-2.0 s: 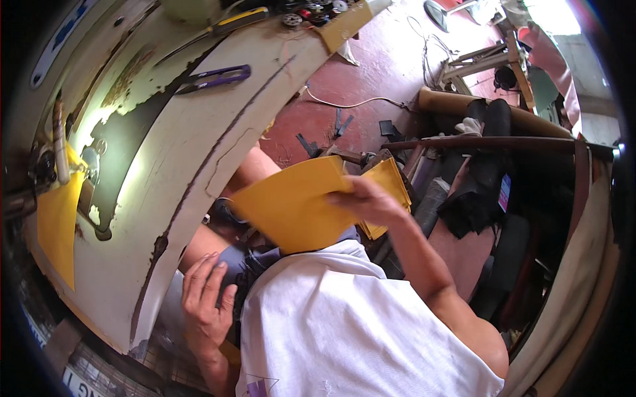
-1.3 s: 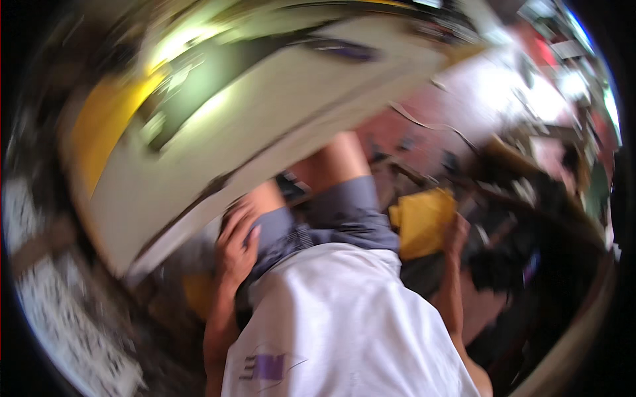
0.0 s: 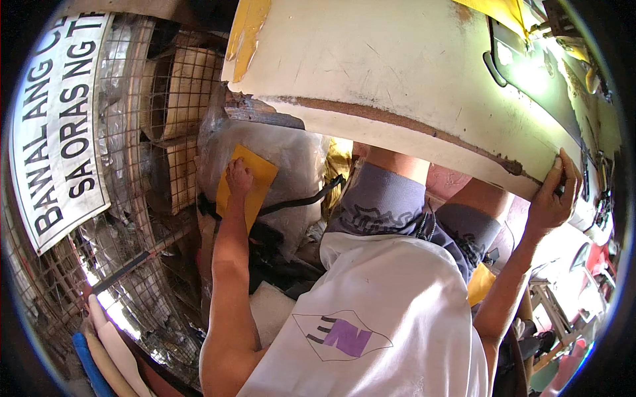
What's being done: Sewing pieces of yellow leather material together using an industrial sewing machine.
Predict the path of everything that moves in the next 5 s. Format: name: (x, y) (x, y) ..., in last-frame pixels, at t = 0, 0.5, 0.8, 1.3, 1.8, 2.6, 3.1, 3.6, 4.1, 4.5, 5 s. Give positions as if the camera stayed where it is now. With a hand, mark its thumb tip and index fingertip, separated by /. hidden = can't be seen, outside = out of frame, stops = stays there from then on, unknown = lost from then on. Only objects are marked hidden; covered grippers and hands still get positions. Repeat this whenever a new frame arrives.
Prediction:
yellow leather piece: (245, 185) (250, 190) (251, 187) (552, 168) (562, 152) (561, 141) (559, 149) (512, 112) (527, 110) (526, 116) (537, 124)
left hand: (249, 168)/(242, 158) (243, 164)/(234, 156) (229, 167)/(226, 164) (493, 59)/(501, 52) (520, 77)/(535, 70) (513, 77)/(525, 76) (502, 98)/(520, 77) (484, 62)/(496, 36) (502, 63)/(500, 44) (506, 79)/(500, 40) (511, 105)/(505, 37)
right hand: (561, 164)/(563, 151) (561, 165)/(563, 151) (555, 166)/(561, 151) (516, 160)/(514, 119) (532, 135)/(539, 116) (526, 159)/(535, 129) (529, 152)/(535, 130) (506, 109)/(510, 87) (513, 157)/(522, 132) (510, 163)/(519, 134) (498, 189)/(533, 147)

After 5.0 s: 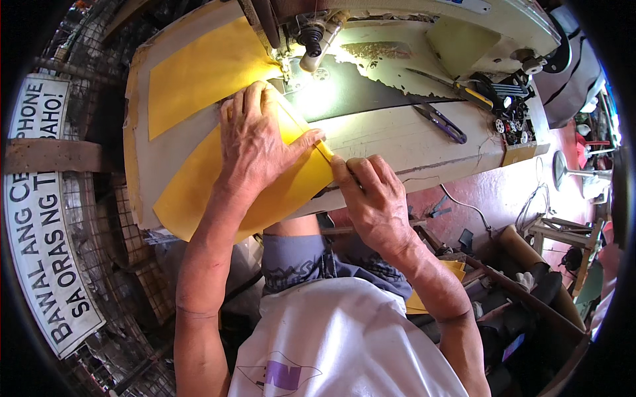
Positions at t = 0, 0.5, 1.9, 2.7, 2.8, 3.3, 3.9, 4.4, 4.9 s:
yellow leather piece: (241, 174) (244, 173) (280, 173) (287, 172) (286, 173) (283, 176) (227, 166) (223, 161) (220, 158)
left hand: (316, 134)/(274, 88) (329, 151)/(275, 89) (291, 96)/(290, 88) (288, 101)/(287, 95) (288, 103)/(287, 95) (283, 121)/(284, 114) (280, 134)/(290, 101) (277, 127)/(288, 99) (276, 127)/(287, 98)
right hand: (342, 209)/(337, 157) (347, 203)/(342, 164) (351, 133)/(350, 125) (351, 130)/(352, 123) (351, 132)/(349, 123) (354, 158)/(343, 126) (318, 188)/(318, 158) (313, 184)/(314, 152) (313, 178)/(314, 151)

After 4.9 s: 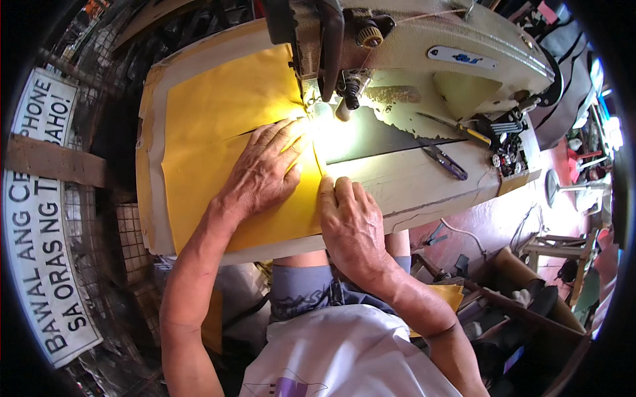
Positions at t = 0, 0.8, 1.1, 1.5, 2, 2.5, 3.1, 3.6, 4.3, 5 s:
yellow leather piece: (241, 191) (241, 184) (239, 171) (237, 166) (236, 160) (235, 160) (237, 162) (242, 162) (240, 158) (236, 143)
left hand: (296, 164)/(306, 136) (303, 169)/(310, 147) (302, 159)/(306, 137) (304, 160)/(311, 138) (305, 164)/(313, 142) (307, 168)/(316, 148) (309, 175)/(318, 161) (311, 182)/(320, 171) (314, 183)/(320, 174) (305, 173)/(318, 157)
right hand: (331, 214)/(332, 188) (330, 210)/(333, 193) (323, 197)/(325, 182) (325, 186)/(322, 165) (328, 185)/(333, 162) (328, 204)/(331, 182) (329, 212)/(333, 184) (353, 204)/(347, 181) (341, 216)/(334, 191) (349, 208)/(335, 176)

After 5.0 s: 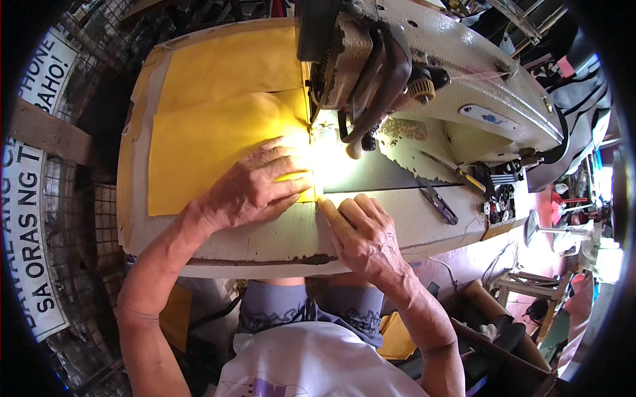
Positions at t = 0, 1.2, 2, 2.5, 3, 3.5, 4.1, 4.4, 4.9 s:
yellow leather piece: (234, 65) (212, 40) (221, 41) (180, 50) (231, 261) (228, 271) (264, 271) (267, 268) (231, 283)
yellow leather piece: (229, 151) (223, 112) (226, 107) stops
purple thread snips: (437, 202) hidden (307, 52) (371, 112) (438, 199) stops
left hand: (296, 196)/(312, 181) (285, 56)/(289, 42) (295, 52)/(299, 40) (208, 67)/(224, 44) (278, 298)/(282, 279) (184, 277)/(184, 265) (232, 284)/(236, 277) (229, 281)/(236, 275) (204, 283)/(205, 277)
right hand: (335, 237)/(327, 203) (430, 177)/(428, 161) (328, 58)/(327, 51) (424, 202)/(430, 181) (315, 263)/(302, 259) (316, 263)/(320, 258) (346, 254)/(348, 241) (349, 253)/(353, 238) (302, 290)/(297, 270)

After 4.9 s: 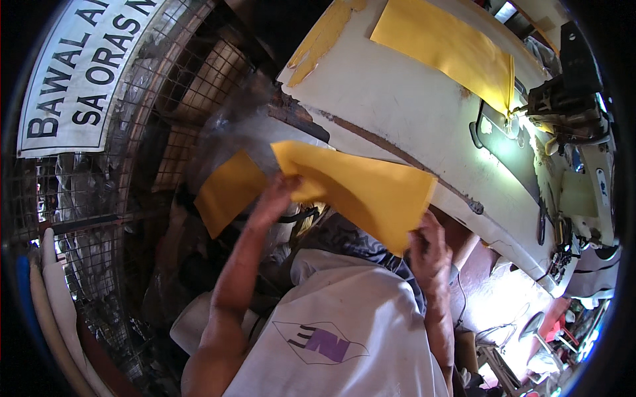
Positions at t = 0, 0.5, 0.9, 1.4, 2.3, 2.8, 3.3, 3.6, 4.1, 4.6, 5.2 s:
yellow leather piece: (358, 191) (251, 153) (222, 151) (212, 155) (212, 155) (212, 155) (212, 155) hidden hidden hidden hidden
yellow leather piece: (229, 193) (229, 193) (229, 193) (232, 191) (219, 185) (488, 174) (503, 199) (507, 193) (526, 189) (544, 179) (544, 178)
left hand: (302, 180)/(303, 175) (225, 150)/(226, 147) (197, 157)/(197, 153) (244, 210)/(237, 195) (199, 192)/(198, 186) (423, 218)/(445, 208) (475, 134)/(497, 118) (482, 129)/(488, 127) (476, 128)/(491, 132) (482, 133)/(492, 133) (479, 134)/(491, 131)
right hand: (414, 233)/(425, 212) (393, 237)/(394, 214) (398, 237)/(399, 216) (397, 236)/(399, 215) (391, 240)/(393, 221) (514, 164)/(489, 153) (516, 180)/(512, 171) (514, 172)/(514, 159) (508, 185)/(509, 168) (503, 189)/(509, 166) (504, 191)/(510, 167)

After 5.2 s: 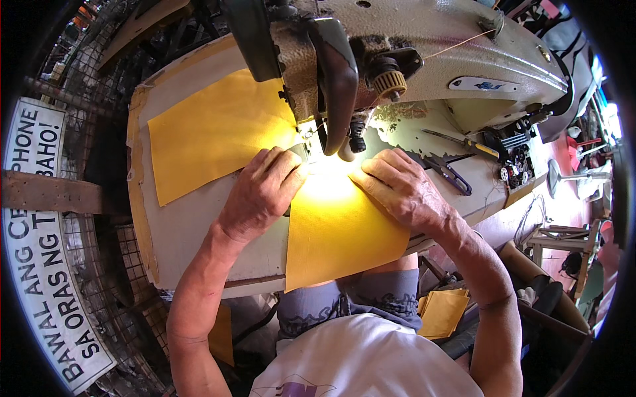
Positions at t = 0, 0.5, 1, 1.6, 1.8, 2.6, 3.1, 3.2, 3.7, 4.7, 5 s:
yellow leather piece: (344, 224) (340, 228) (340, 225) (339, 227) (339, 228) (340, 234) (304, 245) (271, 249) (250, 234) (238, 220) (237, 218)
left hand: (298, 183)/(306, 168) (298, 186)/(306, 168) (305, 161)/(297, 161) (299, 161)/(299, 152) (298, 165)/(302, 154) (304, 191)/(304, 181) (316, 205)/(300, 167) (308, 207)/(304, 168) (297, 193)/(303, 159) (309, 195)/(316, 167) (306, 190)/(315, 165)
right hand: (372, 201)/(357, 174) (373, 200)/(356, 177) (351, 174)/(361, 166) (356, 167)/(357, 154) (355, 164)/(359, 154) (367, 188)/(350, 177) (358, 212)/(350, 198) (347, 233)/(344, 213) (332, 232)/(334, 211) (325, 219)/(326, 204) (329, 213)/(330, 197)

